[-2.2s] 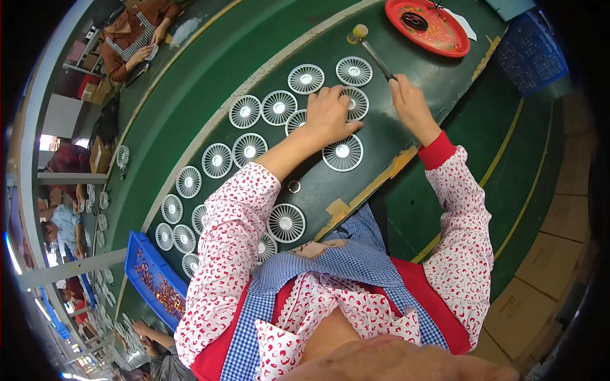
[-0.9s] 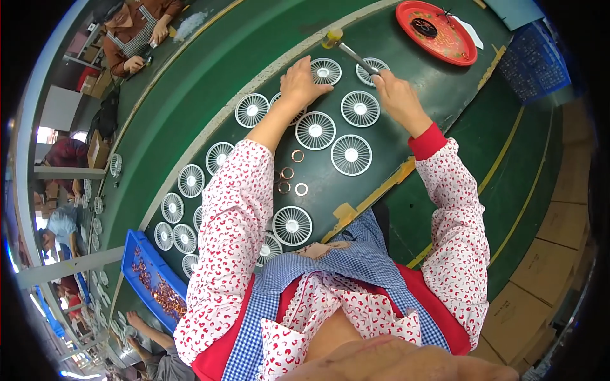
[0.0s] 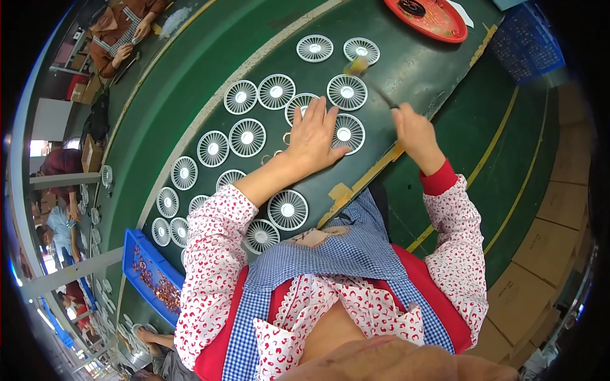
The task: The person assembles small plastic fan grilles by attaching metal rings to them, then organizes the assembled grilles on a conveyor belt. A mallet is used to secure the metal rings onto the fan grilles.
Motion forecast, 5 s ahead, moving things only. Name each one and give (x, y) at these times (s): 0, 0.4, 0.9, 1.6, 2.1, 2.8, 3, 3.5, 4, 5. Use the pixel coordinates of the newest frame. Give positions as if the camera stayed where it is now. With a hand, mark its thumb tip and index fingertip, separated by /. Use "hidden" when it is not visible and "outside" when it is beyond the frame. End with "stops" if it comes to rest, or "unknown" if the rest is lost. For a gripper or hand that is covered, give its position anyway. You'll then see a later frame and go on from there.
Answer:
yellow-headed mallet: (377, 90) (371, 102) (376, 144) (347, 107) (348, 79) (310, 62) (302, 66) (261, 82) (270, 84) (279, 106)
white fan grille: (302, 110) (302, 110) (308, 105) (335, 83) stops
white fan grille: (247, 137) (247, 137) (247, 137) (247, 137) (247, 137) (247, 137) (247, 137) (247, 137) (249, 136) (250, 115)
left hand: (345, 148)/(333, 107) (343, 150)/(333, 116) (332, 151)/(321, 111) (280, 117)/(272, 95) (287, 102)/(273, 78) (277, 99)/(252, 70) (260, 107)/(239, 83) (257, 110)/(230, 81) (256, 143)/(243, 118) (234, 149)/(211, 126)
right hand: (391, 112)/(400, 116) (389, 118)/(400, 122) (394, 164)/(404, 167) (367, 119)/(379, 121) (369, 105)/(383, 107) (336, 81)/(350, 82) (322, 84)/(338, 86) (283, 90)/(299, 88) (289, 90)/(305, 87) (300, 111)/(317, 108)

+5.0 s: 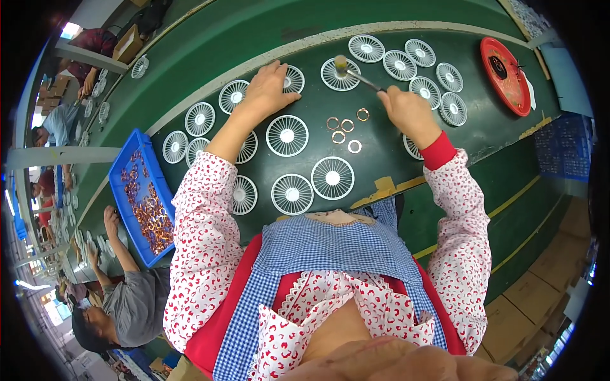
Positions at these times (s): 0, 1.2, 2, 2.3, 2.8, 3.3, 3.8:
yellow-headed mallet: (363, 80) (312, 64) (317, 116) (268, 84) (255, 71) (340, 130) (361, 172)
white fan grille: (287, 135) (291, 136) (285, 123) stops
left hand: (295, 96)/(282, 64) (287, 153)/(288, 115) (251, 107)/(229, 81) (258, 105)/(224, 73) (256, 105)/(218, 76) (266, 126)/(249, 92) (306, 214)/(296, 177)
right hand: (380, 94)/(395, 101) (332, 81)/(348, 86) (340, 122)/(355, 120) (291, 94)/(306, 92) (274, 85)/(291, 81) (364, 146)/(376, 145) (381, 192)/(393, 192)

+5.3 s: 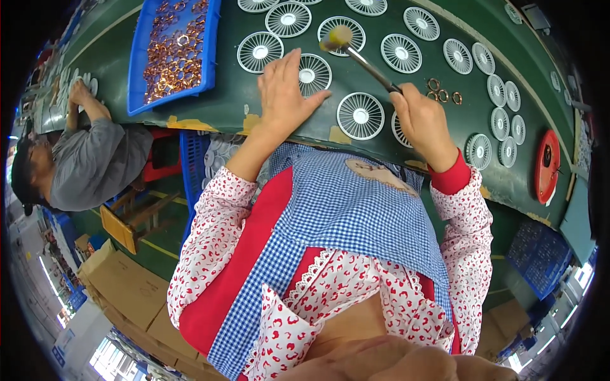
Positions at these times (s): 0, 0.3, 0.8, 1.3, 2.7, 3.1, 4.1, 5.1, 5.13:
yellow-headed mallet: (368, 67) (345, 81) (369, 58) (379, 55) outside outside (276, 49) (286, 11) (291, 8)
white fan grille: (310, 74) (313, 80) (310, 84) stops
white fan grille: (260, 51) (260, 51) (260, 51) (271, 48) (271, 66) (270, 66) (249, 77) (252, 66) (249, 68)
left hand: (324, 95)/(298, 52) (328, 101)/(290, 50) (324, 106)/(296, 60) (294, 52)/(278, 28) (296, 70)/(280, 57) (294, 67)/(279, 55) (280, 90)/(224, 60) (279, 76)/(230, 51) (275, 77)/(226, 52)
right hand: (390, 97)/(401, 100) (372, 104)/(387, 103) (391, 89)/(404, 92) (400, 75)/(413, 80) (317, 6)/(335, 8) outside/(358, 5) (319, 57)/(337, 53) (326, 31)/(339, 42) (326, 28)/(338, 40)

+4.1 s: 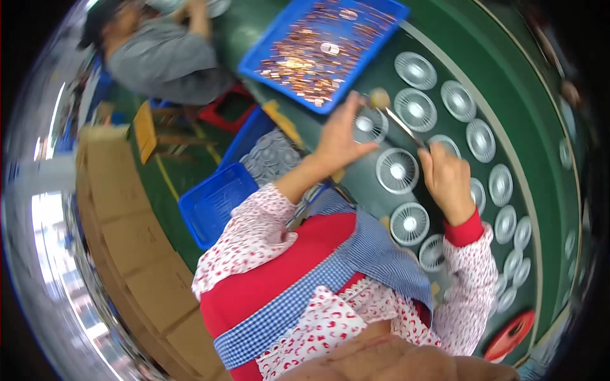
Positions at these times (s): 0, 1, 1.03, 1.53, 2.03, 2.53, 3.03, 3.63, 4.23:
yellow-headed mallet: (401, 124) (429, 105) (434, 105) (429, 127) (431, 106) (356, 66) (329, 91) stops
white fan grille: (434, 253) (434, 253) (434, 253) (434, 253) (434, 253) hidden hidden (442, 249) (416, 219)
white fan grille: (368, 126) (373, 116) (370, 116) (382, 127) (391, 132) (386, 127) (390, 136) (401, 167) (412, 174)
left hand: (376, 147)/(357, 93) (382, 135)/(365, 88) (378, 133)/(361, 87) (388, 148)/(372, 96) (401, 152)/(388, 102) (398, 147)/(386, 109) (401, 145)/(395, 114) (389, 180)/(405, 155) (399, 187)/(413, 166)
right hand: (423, 154)/(434, 159) (440, 139)/(442, 152) (442, 138)/(442, 150) (440, 159)/(440, 162) (438, 138)/(433, 139) (358, 61)/(353, 75) (376, 129)/(375, 130) (431, 258)/(447, 249) (394, 236)/(412, 216)

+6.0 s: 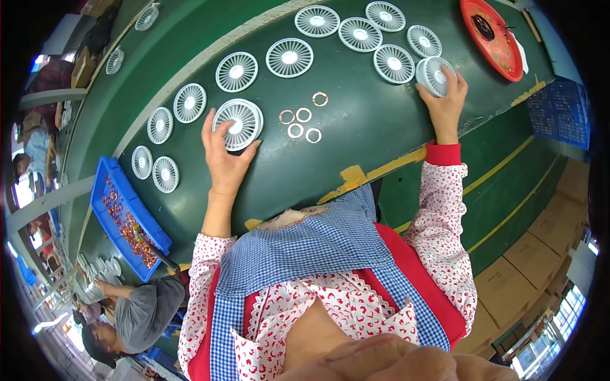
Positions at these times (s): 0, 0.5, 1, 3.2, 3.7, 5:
white fan grille: (385, 16) (385, 16) (385, 16) (385, 18) (357, 36) (189, 90)
white fan grille: (190, 103) (190, 103) (190, 103) (190, 104) (308, 13) (169, 175)
white fan grille: (437, 76) (402, 65) (440, 44) (171, 12) stops
white fan grille: (236, 124) (233, 110) (235, 77) (145, 36) stops
left hand: (255, 143)/(232, 121) (246, 125)/(218, 106) (251, 89)/(226, 67) (195, 127)/(185, 102) (312, 36)/(301, 10) (199, 166)/(172, 172)
right hand: (418, 86)/(442, 67) (386, 81)/(401, 49) (423, 55)/(445, 32) (393, 36)/(384, 19) (358, 55)/(356, 29) (207, 94)/(189, 76)

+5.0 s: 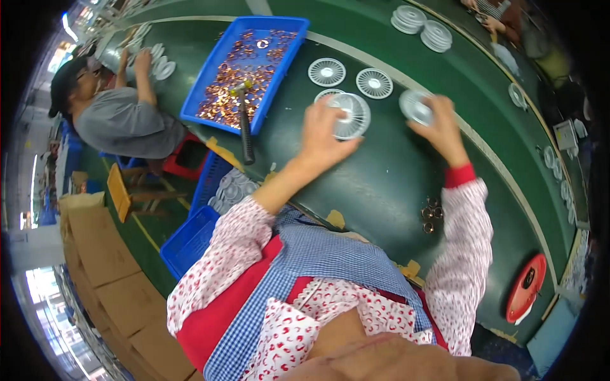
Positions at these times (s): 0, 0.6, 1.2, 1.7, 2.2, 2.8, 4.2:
white fan grille: (417, 107) (378, 82) (336, 82) hidden hidden hidden hidden
white fan grille: (349, 115) (341, 96) (319, 58) (350, 60) (447, 42) (426, 33) hidden
left hand: (363, 141)/(352, 117) (350, 114)/(336, 93) (338, 75)/(317, 58) (363, 80)/(350, 53) (449, 56)/(445, 36) (397, 39)/(406, 21) (274, 164)/(264, 176)
right hand: (419, 125)/(429, 104) (374, 99)/(380, 75) (330, 94)/(333, 67) (346, 75)/(361, 46) (435, 51)/(449, 42) (425, 53)/(445, 50) (325, 215)/(309, 210)

